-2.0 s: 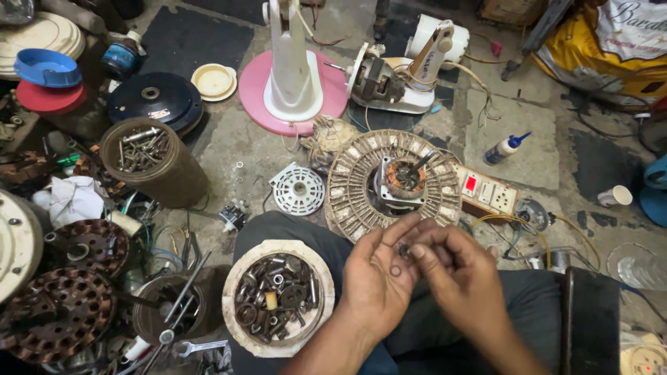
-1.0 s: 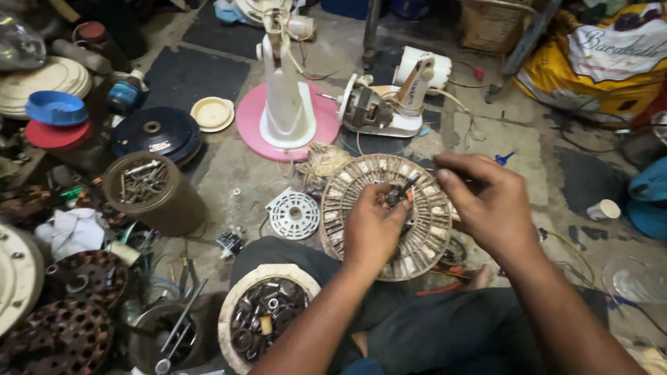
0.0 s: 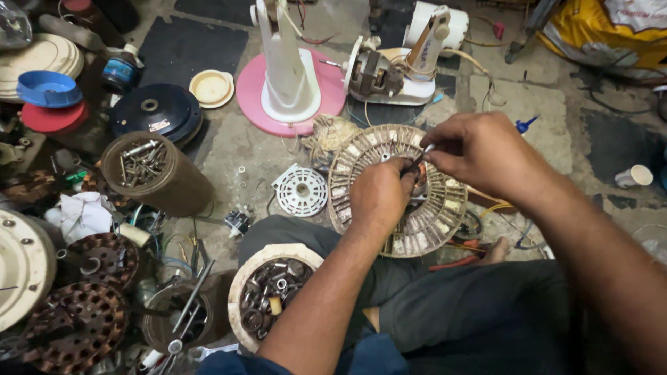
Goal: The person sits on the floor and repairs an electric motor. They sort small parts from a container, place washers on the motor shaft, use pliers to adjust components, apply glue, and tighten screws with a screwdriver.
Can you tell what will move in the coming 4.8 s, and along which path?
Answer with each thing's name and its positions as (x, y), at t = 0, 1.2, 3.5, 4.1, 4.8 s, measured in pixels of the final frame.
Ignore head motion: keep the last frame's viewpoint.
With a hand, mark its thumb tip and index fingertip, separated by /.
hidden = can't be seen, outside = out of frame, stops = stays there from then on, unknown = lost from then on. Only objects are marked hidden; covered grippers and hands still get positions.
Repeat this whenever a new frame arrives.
handful of small washers: hidden hidden hidden (385, 220) (402, 230)
left hand: (415, 173)/(409, 165) (415, 177)/(412, 167) (505, 159)/(494, 118) (347, 189)/(392, 182) (352, 192)/(421, 185)
right hand: (432, 158)/(428, 141) (431, 163)/(430, 155) (418, 186)/(413, 177) (465, 186)/(463, 170) (419, 243)/(426, 228)

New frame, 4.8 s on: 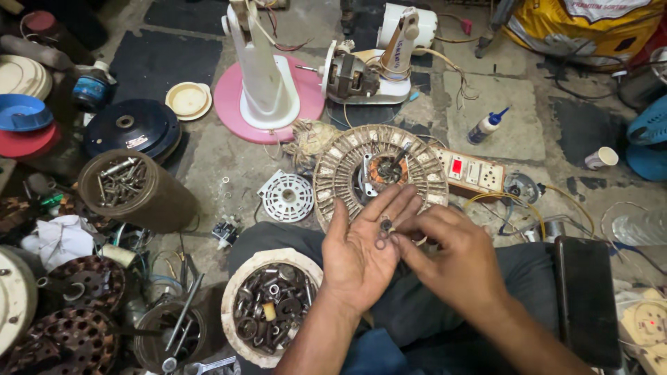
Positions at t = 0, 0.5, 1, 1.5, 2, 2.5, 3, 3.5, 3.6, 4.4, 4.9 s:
handful of small washers: (385, 231) (392, 232) (389, 239) (398, 244) (397, 229) (401, 257) (407, 235) (413, 246) (414, 245) hidden hidden
left hand: (335, 200)/(399, 187) (338, 200)/(402, 186) (356, 199)/(406, 180) (343, 196)/(426, 187) (336, 200)/(423, 193) (367, 206)/(424, 201) (358, 204)/(427, 199) (368, 205)/(433, 203) (372, 206)/(431, 206) (357, 205)/(364, 229) (354, 206)/(362, 227)
right hand: (401, 243)/(407, 228) (416, 232)/(415, 212) (427, 234)/(426, 215) (418, 238)/(419, 223) (402, 261)/(399, 239) (414, 241)/(415, 221) (407, 274)/(403, 256) (435, 246)/(432, 238) (436, 246)/(431, 230) (410, 156)/(409, 139) (400, 172)/(396, 154)

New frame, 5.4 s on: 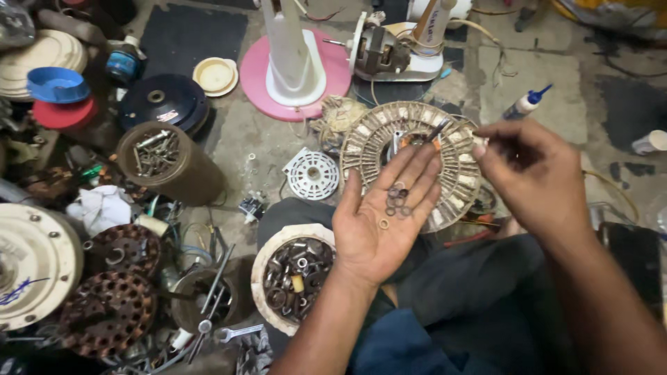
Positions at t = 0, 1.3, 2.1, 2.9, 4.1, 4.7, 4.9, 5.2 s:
electric motor with copper windings and shaft: (415, 145) (415, 145) (415, 145) (421, 171) (414, 164) stops
handful of small washers: (396, 202) (382, 230) hidden hidden hidden hidden hidden hidden
left hand: (349, 171)/(411, 151) (347, 187)/(393, 187) (334, 300)/(341, 269) (426, 192)/(400, 144) (425, 182)/(406, 135) stops
right hand: (472, 156)/(473, 139) (461, 214)/(460, 199) (485, 212)/(489, 205) (436, 143)/(433, 130) (427, 149)/(424, 137) (430, 144)/(426, 139) (443, 148)/(429, 142) (430, 166)/(416, 152)

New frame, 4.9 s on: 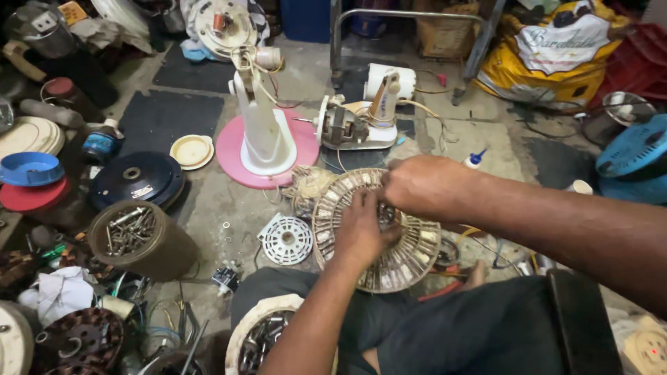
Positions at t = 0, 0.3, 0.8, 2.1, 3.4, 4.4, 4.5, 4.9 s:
white bowl of small metal parts: (266, 335) (266, 335) (266, 335) (266, 335) (283, 355) (118, 215) (112, 217) (130, 216)
electric motor with copper windings and shaft: (387, 215) (386, 214) (384, 214) (403, 217) (380, 215) stops
left hand: (400, 232)/(380, 194) (402, 233)/(378, 190) (391, 238)/(375, 184) (411, 190)/(406, 181) (231, 369)/(235, 352) (59, 241)/(70, 239) (58, 245)/(68, 242) (45, 253)/(14, 250)
right hand: (410, 204)/(397, 200) (401, 221)/(387, 209) (403, 207)/(394, 184) (401, 345)/(397, 336) (336, 354)/(324, 334) (406, 330)/(401, 322) (404, 331)/(399, 323) (408, 336)/(400, 327)

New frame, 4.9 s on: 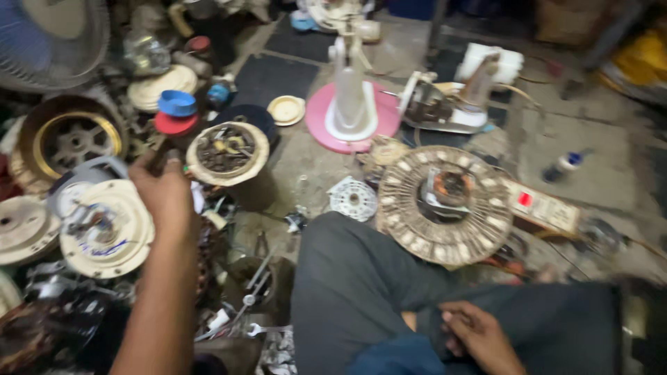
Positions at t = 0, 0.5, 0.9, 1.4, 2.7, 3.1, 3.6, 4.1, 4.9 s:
electric motor with copper windings and shaft: (448, 192) (460, 206) (467, 190) (463, 189) (454, 191) (454, 191) (454, 195) (448, 189) (412, 185)
metal motor end cover with rod: (517, 252) (517, 252) (517, 252) (517, 252) (666, 211) (583, 219) (582, 223) (602, 241) (539, 245)
left hand: (177, 159)/(159, 153) (458, 206)/(454, 167) (483, 166)/(484, 155) (483, 164)/(474, 155) (382, 152)/(396, 154) (378, 165)/(392, 170) (471, 227)/(431, 171) (473, 206)/(433, 160) (379, 165)/(434, 173)
right hand: (449, 319)/(442, 310) (466, 364)/(461, 351) (495, 362)/(490, 350) (533, 247)/(535, 234) outside (621, 243)/(583, 232) (619, 246)/(590, 234) (631, 270)/(608, 257) (569, 268)/(552, 262)

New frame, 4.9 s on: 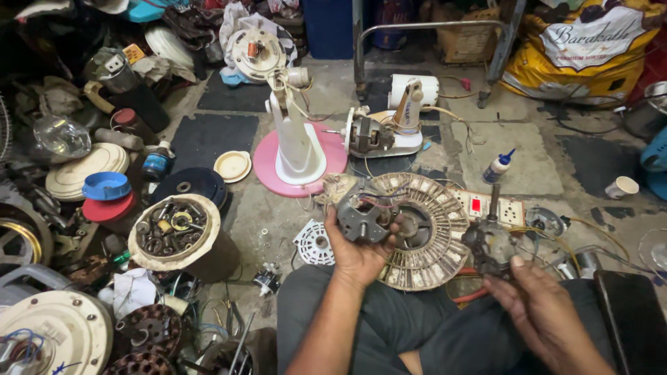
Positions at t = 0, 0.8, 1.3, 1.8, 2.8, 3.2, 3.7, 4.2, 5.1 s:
electric motor with copper windings and shaft: (365, 217) (361, 214) (390, 235) (386, 203) (379, 215) (374, 209) (355, 206) (351, 208) (366, 210)
metal motor end cover with rod: (490, 246) (433, 243) hidden hidden hidden hidden (434, 236) (434, 236) (454, 221)
left hand: (327, 207)/(380, 203) (324, 207)/(376, 201) (350, 221)/(403, 223) (346, 212)/(371, 193) (339, 204)/(384, 195) (337, 202)/(374, 194) (327, 192)/(364, 181) (323, 180)/(367, 176) (328, 194)/(368, 191)
right hand: (519, 261)/(505, 260) (461, 242)/(464, 241) (395, 271)/(394, 185) (369, 226)/(403, 182) (407, 228)/(425, 230) (434, 226)/(421, 208) (509, 149)/(521, 144) (491, 161)/(518, 153) (461, 224)/(457, 199)

